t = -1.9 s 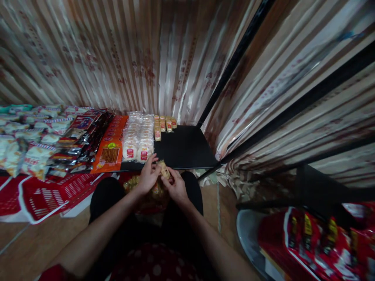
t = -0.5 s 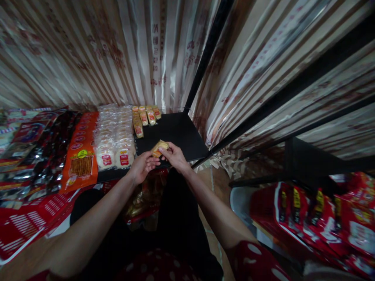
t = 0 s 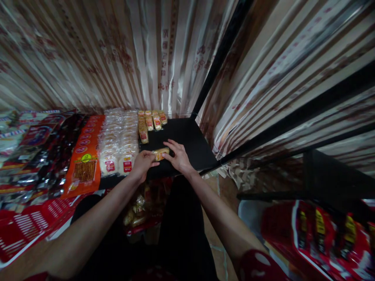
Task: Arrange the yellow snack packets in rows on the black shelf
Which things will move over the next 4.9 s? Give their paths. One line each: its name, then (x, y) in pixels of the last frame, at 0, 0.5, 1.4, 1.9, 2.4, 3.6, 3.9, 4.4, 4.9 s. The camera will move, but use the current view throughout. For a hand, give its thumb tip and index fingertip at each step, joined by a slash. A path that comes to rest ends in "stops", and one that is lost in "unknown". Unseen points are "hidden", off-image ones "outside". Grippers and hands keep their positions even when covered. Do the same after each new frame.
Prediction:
yellow snack packet: (161, 154) (160, 143) (157, 122) stops
yellow snack packet: hidden hidden hidden hidden hidden hidden (147, 198) (148, 187) (157, 146)
left hand: (155, 156)/(153, 155) (155, 139)/(154, 140) (153, 135)/(155, 134) (154, 134)/(157, 131) unknown
right hand: (163, 155)/(163, 144) (155, 148)/(158, 139) (153, 131)/(156, 126) (154, 133)/(152, 129) (155, 138)/(152, 132) unknown

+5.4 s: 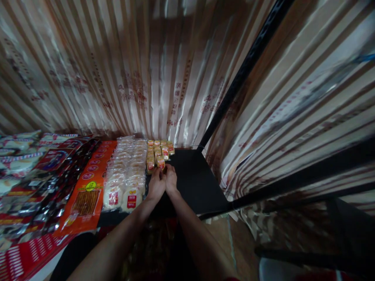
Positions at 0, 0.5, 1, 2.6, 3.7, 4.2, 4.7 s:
yellow snack packet: hidden hidden hidden hidden (150, 225) (157, 206) (166, 189)
left hand: (163, 175)/(162, 169) (161, 174)/(163, 169) (160, 187)/(162, 182) (135, 223)/(137, 219) (145, 224)/(146, 218) (151, 206)/(149, 196) (160, 200)/(157, 198)
right hand: (164, 172)/(164, 167) (163, 172)/(162, 166) (163, 185)/(162, 178) (145, 230)/(139, 222) (158, 227)/(155, 220) (166, 209)/(168, 200) (165, 196)/(167, 198)

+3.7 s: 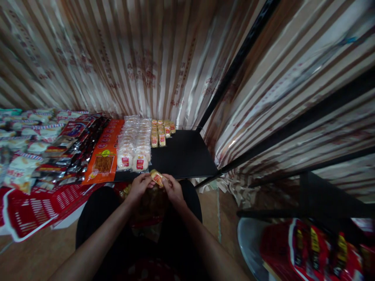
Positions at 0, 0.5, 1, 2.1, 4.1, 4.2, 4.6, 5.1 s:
yellow snack packet: (157, 179) (162, 167) (169, 156) (155, 145) stops
yellow snack packet: hidden hidden hidden hidden hidden hidden (154, 191) (155, 181)
left hand: (153, 177)/(153, 174) (158, 166)/(156, 160) (164, 163)/(162, 161) (160, 152)/(158, 147) (144, 195)/(146, 189) (144, 194)/(145, 187) (150, 190)/(151, 188) (153, 186)/(150, 179)
right hand: (163, 179)/(161, 176) (169, 167)/(171, 163) (169, 159)/(170, 162) (159, 148)/(158, 147) unknown

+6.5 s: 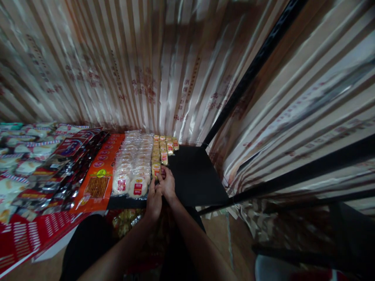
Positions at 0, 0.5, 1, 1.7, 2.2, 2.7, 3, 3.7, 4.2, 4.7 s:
yellow snack packet: hidden hidden hidden hidden hidden hidden hidden (153, 217) (171, 184) (169, 169)
left hand: (159, 185)/(156, 177) (161, 182)/(161, 176) (160, 183)/(161, 175) (149, 232)/(153, 226) (130, 213)/(129, 213) (129, 215)/(130, 214) (132, 216)/(134, 211) (146, 220)/(153, 201) (167, 198)/(169, 190) (171, 183)/(170, 175)
right hand: (159, 174)/(159, 167) (159, 175)/(160, 173) (159, 178)/(158, 168) (154, 224)/(152, 220) (137, 223)/(133, 213) unknown

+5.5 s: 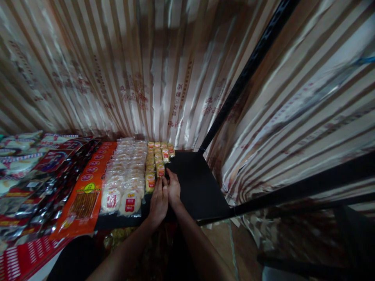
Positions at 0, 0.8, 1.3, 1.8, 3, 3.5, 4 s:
left hand: (165, 187)/(163, 179) (165, 187)/(164, 180) (163, 185)/(163, 178) (163, 185)/(163, 178) (131, 243)/(138, 236) (132, 240)/(136, 232) (132, 258)/(140, 247)
right hand: (165, 177)/(166, 169) (164, 174)/(164, 169) (167, 159)/(162, 156) (165, 160)/(161, 156) (134, 245)/(130, 236) (139, 241)/(137, 229) unknown

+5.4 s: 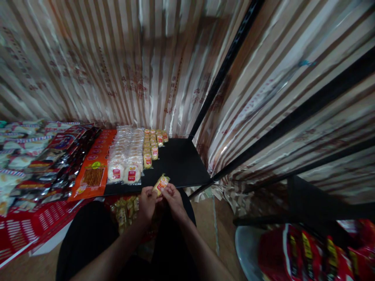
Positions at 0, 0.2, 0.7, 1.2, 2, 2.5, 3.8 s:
yellow snack packet: (161, 185) (164, 178) (161, 159) (157, 157) stops
left hand: (158, 188)/(153, 188) (162, 185)/(158, 184) (163, 172)/(162, 165) (159, 168)/(158, 162) (157, 173)/(159, 168) (138, 205)/(141, 198) (142, 195)/(137, 192)
right hand: (162, 188)/(163, 185) (165, 181)/(165, 177) (163, 162)/(163, 158) (159, 158)/(158, 155) (159, 162)/(161, 160) (147, 194)/(144, 190) (146, 200)/(145, 192)

